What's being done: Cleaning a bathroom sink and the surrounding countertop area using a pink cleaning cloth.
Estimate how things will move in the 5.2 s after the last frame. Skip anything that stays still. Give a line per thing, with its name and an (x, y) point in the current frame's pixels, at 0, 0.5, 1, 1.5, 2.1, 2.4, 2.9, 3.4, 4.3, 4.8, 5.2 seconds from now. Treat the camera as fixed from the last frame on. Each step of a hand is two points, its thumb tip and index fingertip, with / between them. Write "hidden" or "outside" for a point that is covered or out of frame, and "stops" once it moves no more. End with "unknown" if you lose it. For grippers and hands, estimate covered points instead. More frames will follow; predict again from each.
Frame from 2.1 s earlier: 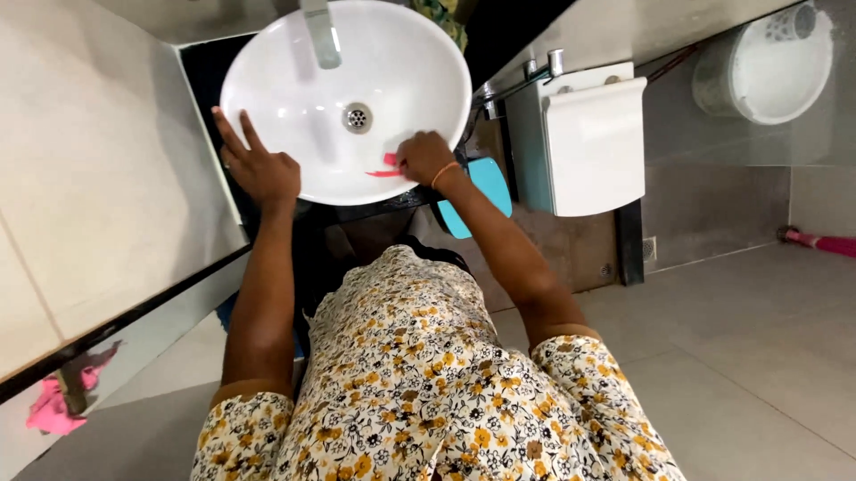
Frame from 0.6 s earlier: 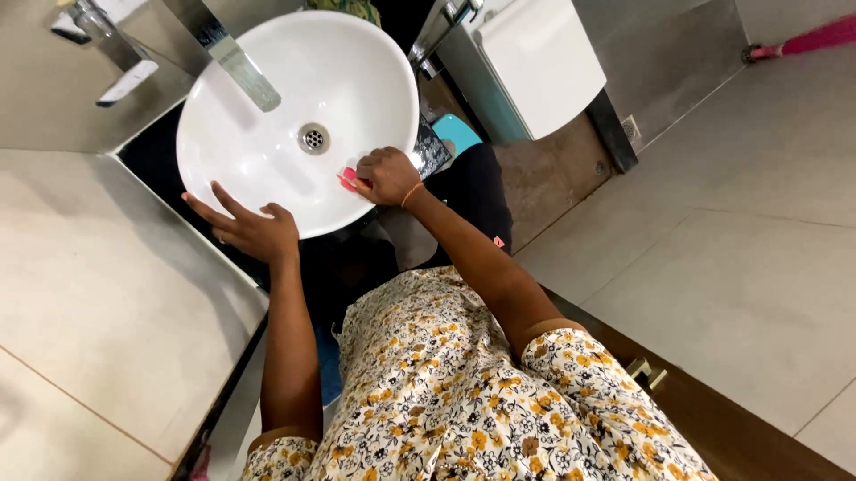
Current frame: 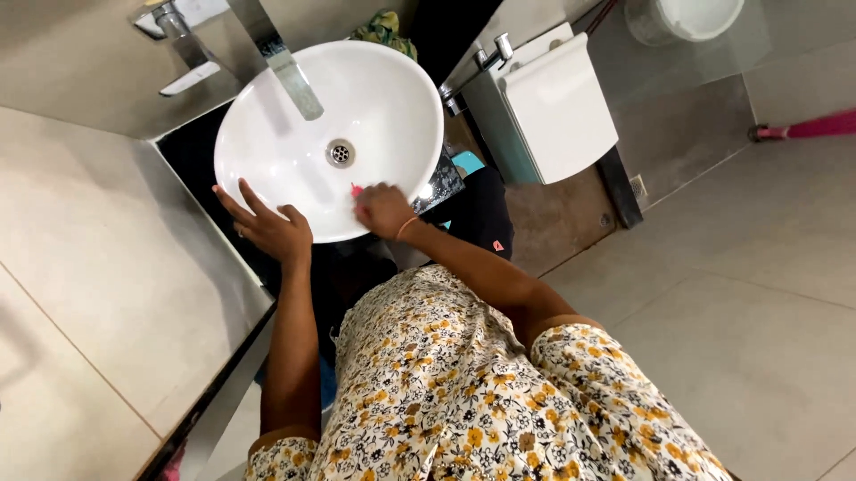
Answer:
pink cleaning cloth: (358, 194) (390, 182) (333, 220) (330, 224) (326, 228) (324, 231) (340, 219) (355, 207) (309, 225) (411, 211) (344, 233)
left hand: (281, 209)/(234, 179) (280, 209)/(231, 183) (281, 210)/(233, 184) (282, 209)/(233, 184) (283, 212)/(231, 185) (285, 212)/(234, 185) (288, 213)/(234, 187) (358, 206)/(335, 176) (320, 222)/(314, 227) (417, 210)/(408, 198) (350, 227)/(341, 225)
right hand: (360, 208)/(367, 204) (393, 191)/(399, 177) (331, 229)/(332, 224) (362, 208)/(373, 205) (402, 181)/(394, 169) (329, 241)/(321, 234) (397, 181)/(399, 167) (360, 236)/(354, 222) (406, 225)/(396, 192) (407, 220)/(400, 182) (414, 208)/(400, 190)

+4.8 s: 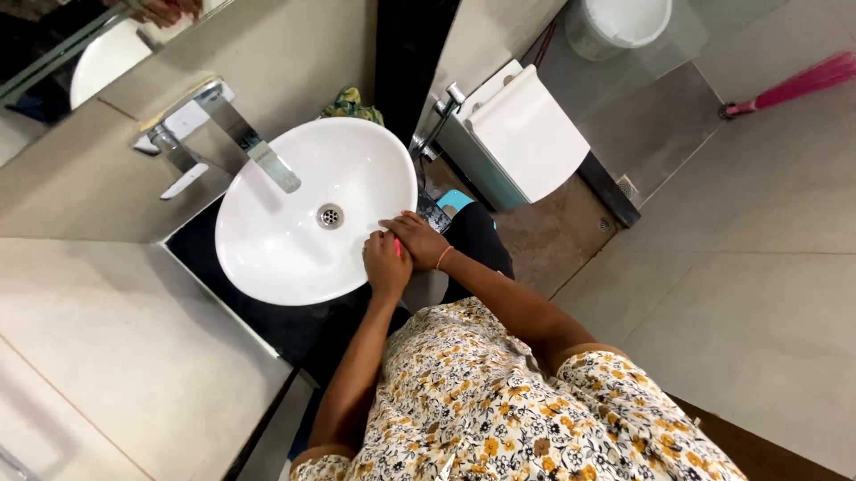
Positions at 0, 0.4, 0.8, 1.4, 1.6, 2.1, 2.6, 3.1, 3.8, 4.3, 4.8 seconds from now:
pink cleaning cloth: (396, 246) (336, 280) (330, 274) (354, 268) (357, 267) (357, 263) (296, 268) (371, 266) (222, 237) (221, 218) (241, 269)
left hand: (401, 244)/(390, 235) (341, 273)/(332, 272) (333, 269)/(323, 271) (358, 259)/(352, 266) (360, 259)/(353, 264) (357, 255)/(353, 261) (298, 261)/(291, 263) (377, 262)/(370, 259) (232, 238)/(225, 227) (232, 220)/(205, 206) (260, 266)/(217, 270)
right hand: (394, 255)/(379, 221) (399, 243)/(382, 229) (398, 244)/(382, 231) (488, 40)/(514, 25) (485, 22)/(497, 1) (471, 23)/outside (381, 234)/(373, 231) (378, 246)/(368, 240) (377, 251)/(372, 245) stops

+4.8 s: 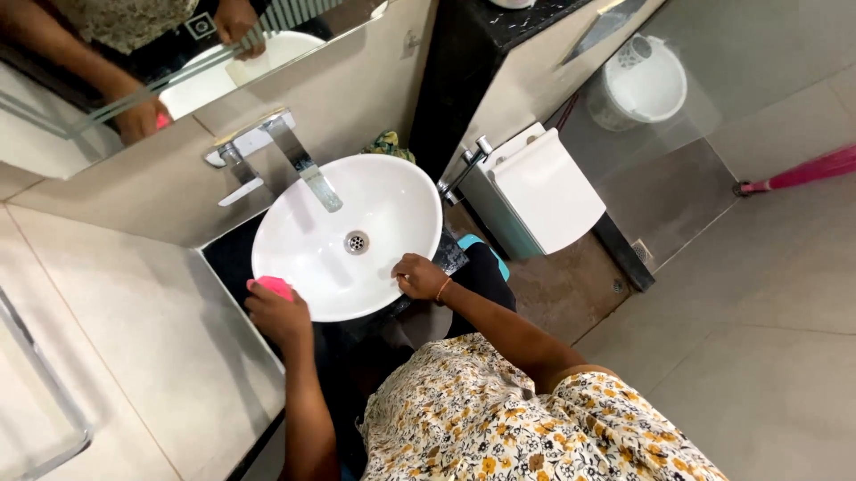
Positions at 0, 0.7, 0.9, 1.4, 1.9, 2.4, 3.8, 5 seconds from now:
pink cleaning cloth: (274, 287) (382, 271) (383, 266) (400, 262) (381, 285) (403, 241) hidden hidden
left hand: (292, 287)/(253, 286) (393, 280)/(377, 258) (391, 280)/(366, 254) (374, 292)/(369, 295) (366, 290)/(364, 280) (367, 292)/(364, 280) (367, 295)/(366, 284) (365, 295)/(367, 286)
right hand: (400, 282)/(395, 278) (388, 251)/(361, 265) (381, 255)/(371, 252) (408, 246)/(406, 244) (377, 298)/(381, 288) (409, 263)/(411, 259) (393, 283)/(397, 281) (416, 249)/(411, 236)

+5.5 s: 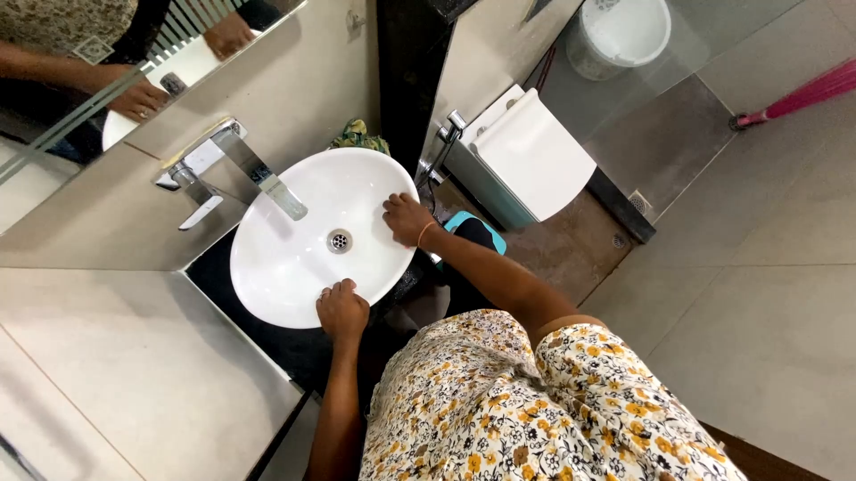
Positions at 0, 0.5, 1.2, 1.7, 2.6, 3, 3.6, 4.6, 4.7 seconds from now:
right hand: (396, 233)/(391, 216) (375, 282)/(377, 271) (393, 240)/(397, 234) (376, 282)/(378, 272) (389, 220)/(388, 216) (372, 278)/(371, 275) (372, 288)/(369, 284) (394, 238)/(392, 237) (392, 248)/(393, 246)

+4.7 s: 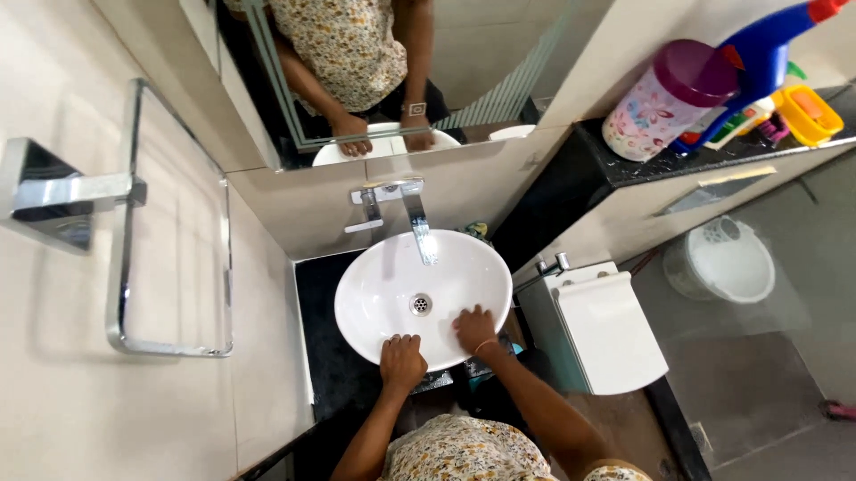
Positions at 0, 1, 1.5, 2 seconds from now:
right hand: (459, 332)/(460, 331) (428, 355)/(428, 351) (440, 356)/(438, 347) (473, 327)/(474, 326)

